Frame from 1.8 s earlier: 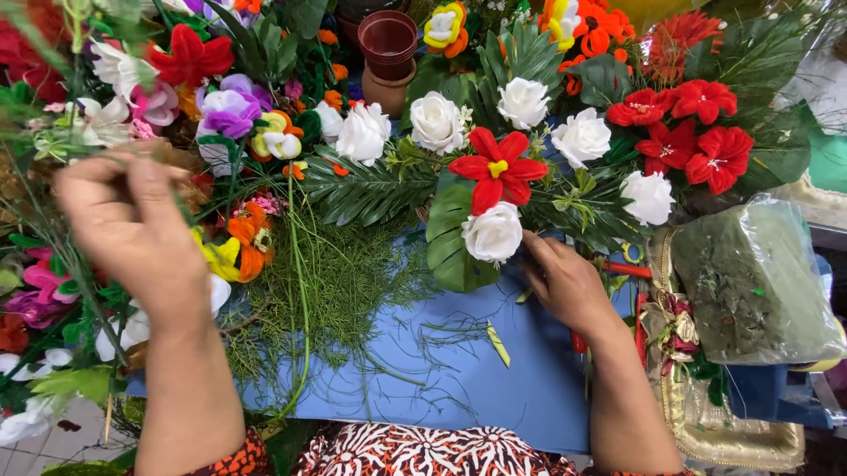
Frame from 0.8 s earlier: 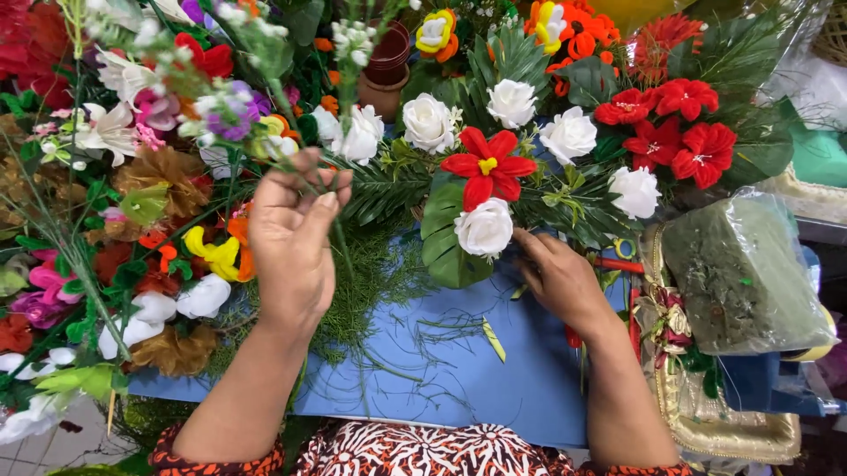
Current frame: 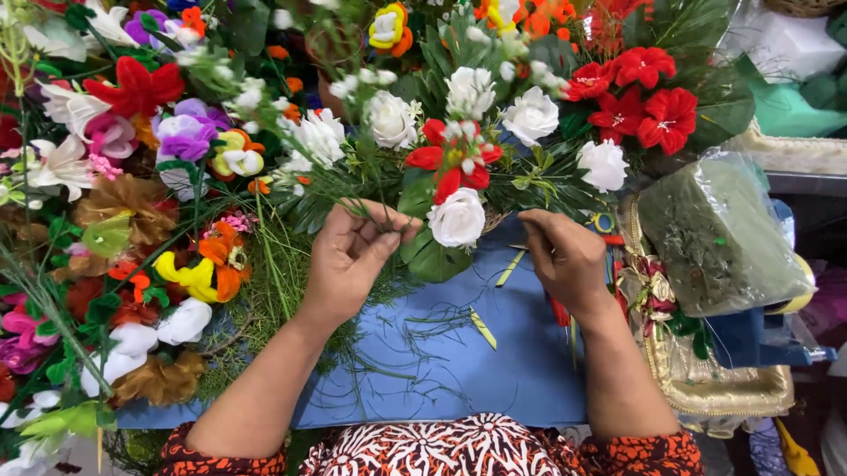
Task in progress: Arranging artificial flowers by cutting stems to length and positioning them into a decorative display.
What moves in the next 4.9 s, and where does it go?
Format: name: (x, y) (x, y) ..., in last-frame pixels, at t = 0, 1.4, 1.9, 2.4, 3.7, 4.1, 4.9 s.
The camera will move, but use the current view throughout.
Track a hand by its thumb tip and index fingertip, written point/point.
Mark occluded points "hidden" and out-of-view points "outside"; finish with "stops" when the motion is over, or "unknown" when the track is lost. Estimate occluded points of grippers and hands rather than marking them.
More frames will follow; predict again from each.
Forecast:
baby's breath sprig with small white buds: (371, 145) (454, 220) (393, 229) (385, 232) (375, 229) (395, 235) (234, 191)
left hand: (396, 238)/(387, 223) (439, 290)/(444, 278) (432, 278)/(431, 270) (429, 276)/(426, 267) (429, 286)/(429, 272) (434, 288)/(436, 275) (313, 224)/(306, 209)
right hand: (527, 223)/(517, 216) (463, 282)/(457, 282) (470, 283)/(465, 280) (469, 285)/(467, 282) (460, 275)/(457, 275) (455, 287)/(452, 265) (570, 278)/(583, 263)

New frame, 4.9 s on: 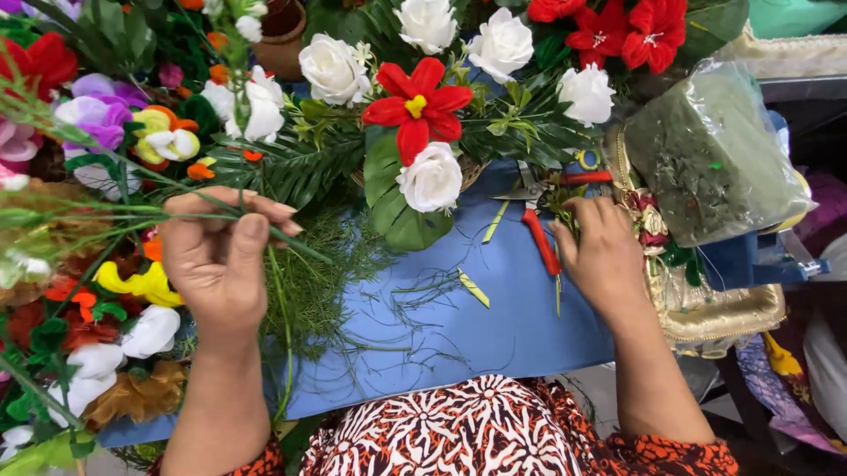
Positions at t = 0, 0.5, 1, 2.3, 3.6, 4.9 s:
baby's breath sprig with small white buds: (152, 185) (132, 183) (111, 167) (69, 120) (88, 87) (88, 87)
white rose with short leafy stem: hidden hidden (599, 164) (541, 183) (535, 182) (461, 258)
left hand: (256, 213)/(244, 196) (213, 207)/(196, 202) (189, 195)/(171, 189) (156, 178)/(128, 151) outside (459, 277)/(460, 280)
right hand: (556, 225)/(568, 207) (604, 239)/(594, 212) (595, 244)/(590, 225) (566, 246)/(577, 254) (565, 238)/(578, 248) (469, 278)/(462, 282)

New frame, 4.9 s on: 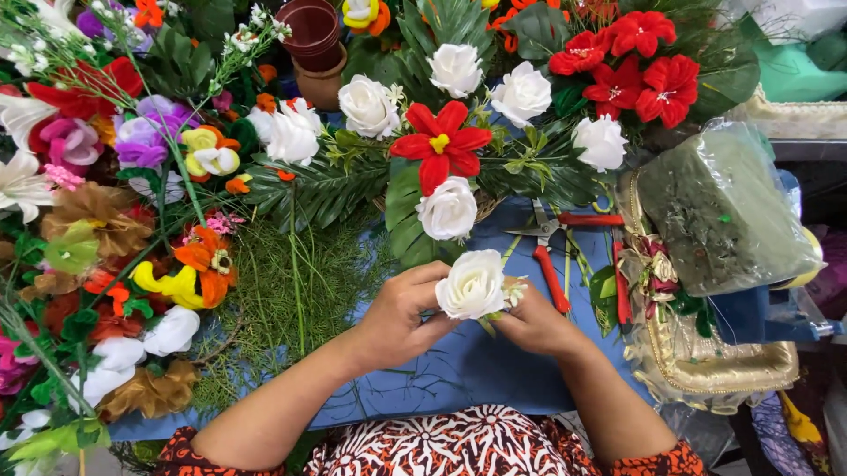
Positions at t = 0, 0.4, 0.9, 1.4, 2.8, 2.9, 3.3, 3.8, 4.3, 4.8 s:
left hand: (471, 303)/(471, 305) (463, 294)/(467, 309) (461, 297)/(470, 290) (462, 299)/(462, 307) (450, 300)/(451, 319) (449, 298)/(457, 321) (444, 291)/(454, 306) (441, 302)/(468, 290) stops
right hand: (480, 306)/(473, 310) (475, 305)/(478, 319) (473, 314)/(461, 312) (475, 310)/(472, 321) (465, 321)/(436, 255) (458, 324)/(431, 262) (476, 302)/(448, 236) (466, 332)/(442, 251) (465, 328)/(439, 258) (450, 317)/(441, 275)

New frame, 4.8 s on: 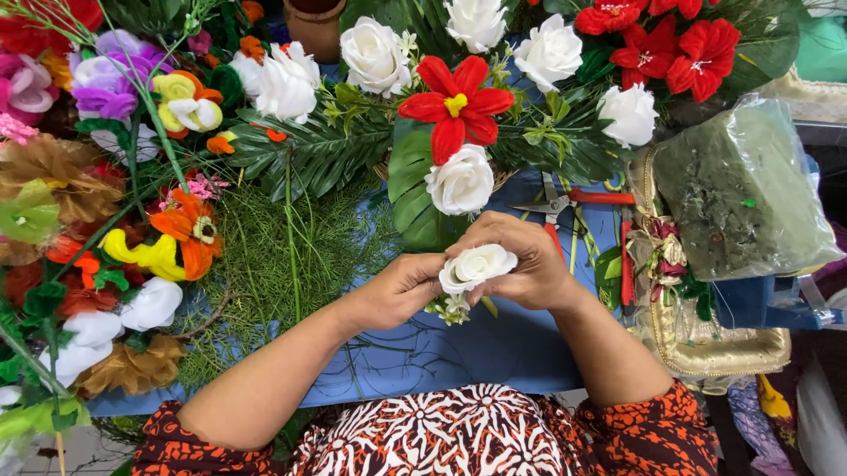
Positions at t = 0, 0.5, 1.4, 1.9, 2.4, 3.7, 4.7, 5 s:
white rose with short leafy stem: (475, 271) (472, 265) (478, 251) (469, 252) (498, 241) (512, 239) (501, 244) (527, 240)
left hand: (446, 279)/(473, 270) (446, 277)/(470, 275) (446, 274)/(466, 274) (446, 271)/(456, 282) (447, 274)/(471, 247) (457, 296)/(486, 272) (455, 290)/(485, 263) (459, 290)/(482, 263)
right hand: (461, 300)/(452, 253) (465, 300)/(447, 230) (464, 276)/(458, 226) (465, 287)/(459, 212) (479, 262)/(482, 217) (484, 260)/(484, 214) (485, 266)/(479, 250) (510, 264)/(491, 230)

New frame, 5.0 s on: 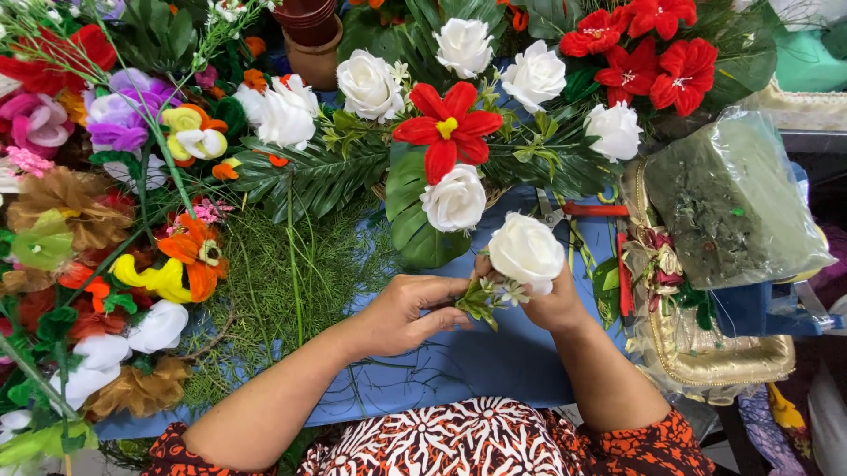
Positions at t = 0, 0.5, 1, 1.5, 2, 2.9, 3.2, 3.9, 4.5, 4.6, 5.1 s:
white rose with short leafy stem: (523, 257) (532, 262) (537, 269) (540, 277) (542, 291) (543, 281) (548, 280) (544, 277) (554, 265) (558, 264) (536, 245)
left hand: (459, 307)/(480, 279) (458, 303)/(479, 287) (453, 294)/(477, 281) (454, 292)/(473, 284) (451, 287)/(469, 282) (448, 283)/(466, 277) (447, 281)/(466, 277) (446, 285)/(465, 280) (457, 287)/(468, 266) (459, 287)/(469, 264) (445, 271)/(457, 262)
right hand: (507, 280)/(488, 247) (511, 291)/(485, 263) (506, 272)/(478, 272) (520, 259)/(490, 259) (514, 284)/(490, 278) (507, 275)/(492, 272) (499, 278)/(494, 276) (513, 271)/(489, 269) (509, 278)/(495, 264) (508, 278)/(498, 259) (540, 262)/(527, 250)

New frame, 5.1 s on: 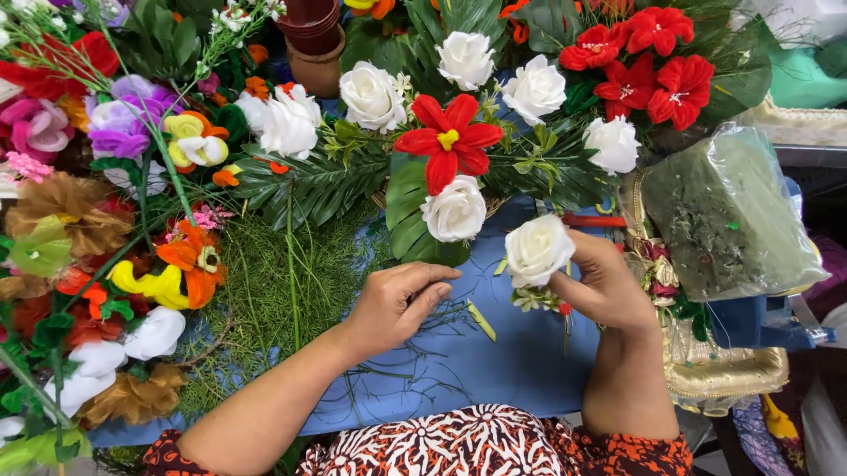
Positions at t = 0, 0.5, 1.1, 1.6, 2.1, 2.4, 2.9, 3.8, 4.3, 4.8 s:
white rose with short leafy stem: (539, 255) (497, 271) (518, 251) stops
red-handled pruning shears: (566, 223) (566, 223) (566, 223) (566, 223) (566, 223) (566, 223) (559, 235) (562, 241) (561, 241) (617, 277)
left hand: (448, 281)/(460, 272) (382, 237)/(398, 223) (312, 200)/(316, 180) (199, 168)/(174, 141) (183, 159)/(159, 133) (199, 154)/(154, 128) (197, 161)/(166, 136) (199, 158)/(188, 132) (208, 160)/(191, 141) (199, 158)/(200, 152)
right hand: (541, 272)/(529, 260) (531, 278)/(518, 275) (545, 268)/(548, 273) (559, 267)/(570, 259) (550, 276)/(581, 246) (547, 283)/(583, 245) (544, 293)/(575, 230) (562, 276)/(579, 225) (564, 279)/(593, 223) (614, 314)/(609, 247)

